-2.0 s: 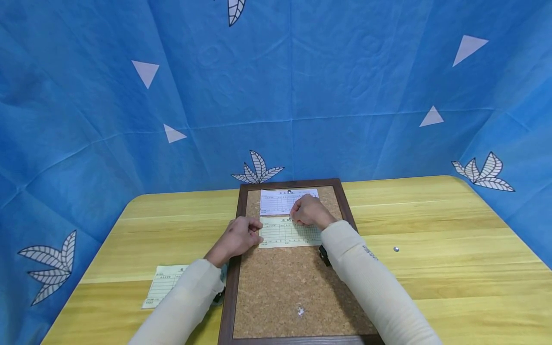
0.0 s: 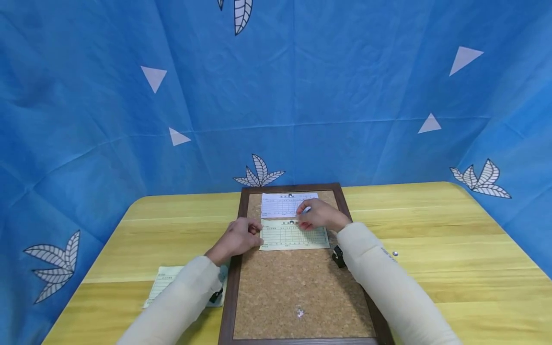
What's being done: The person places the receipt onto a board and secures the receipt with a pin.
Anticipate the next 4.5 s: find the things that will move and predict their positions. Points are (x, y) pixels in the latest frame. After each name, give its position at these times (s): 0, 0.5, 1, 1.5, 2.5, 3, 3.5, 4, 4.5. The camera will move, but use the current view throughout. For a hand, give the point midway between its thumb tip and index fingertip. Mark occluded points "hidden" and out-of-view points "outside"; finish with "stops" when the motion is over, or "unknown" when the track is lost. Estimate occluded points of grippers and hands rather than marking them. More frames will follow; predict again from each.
left hand: (265, 235) (262, 237) (255, 235) (246, 239) (232, 249) (223, 254) (212, 254) (200, 260) (188, 263)
right hand: (299, 217) (305, 217) (316, 223) (330, 233) (346, 247) (357, 255) (361, 259) stops

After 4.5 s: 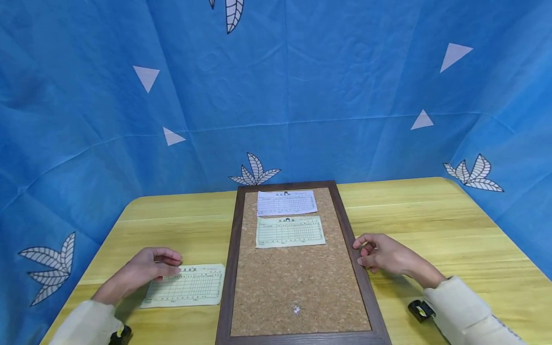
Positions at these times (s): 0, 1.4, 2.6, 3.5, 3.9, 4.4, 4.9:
pale green receipt: (185, 286) (185, 286) (176, 273) (184, 275) (184, 275) (181, 277) (177, 271)
left hand: (185, 263) (164, 264) (156, 252) (161, 261) (164, 263) (163, 269) (158, 265)

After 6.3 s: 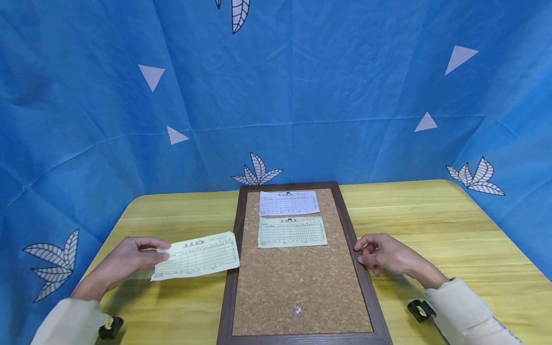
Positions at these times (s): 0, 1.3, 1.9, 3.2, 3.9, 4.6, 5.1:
pale green receipt: (198, 257) (222, 252) (235, 252) (262, 255) (279, 255) (288, 259) (291, 259)
left hand: (173, 250) (197, 244) (210, 242) (236, 241) (253, 242) (262, 246) (264, 248)
right hand: (357, 255) (341, 250) (333, 249) (321, 252) (317, 253) (322, 253) (325, 253)

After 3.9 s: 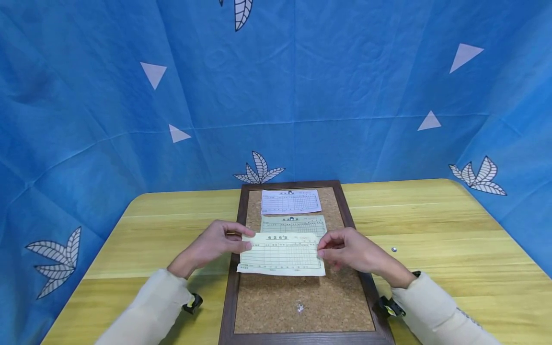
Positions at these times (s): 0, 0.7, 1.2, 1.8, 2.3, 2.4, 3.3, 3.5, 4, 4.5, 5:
pale green receipt: (281, 254) (290, 258) (293, 258) (296, 260) (296, 262) (296, 263) (296, 266) stops
left hand: (255, 240) (264, 245) (266, 247) (269, 251) (269, 254) (269, 255) (268, 258) stops
right hand: (319, 252) (324, 252) (327, 253) (329, 255) (329, 260) stops

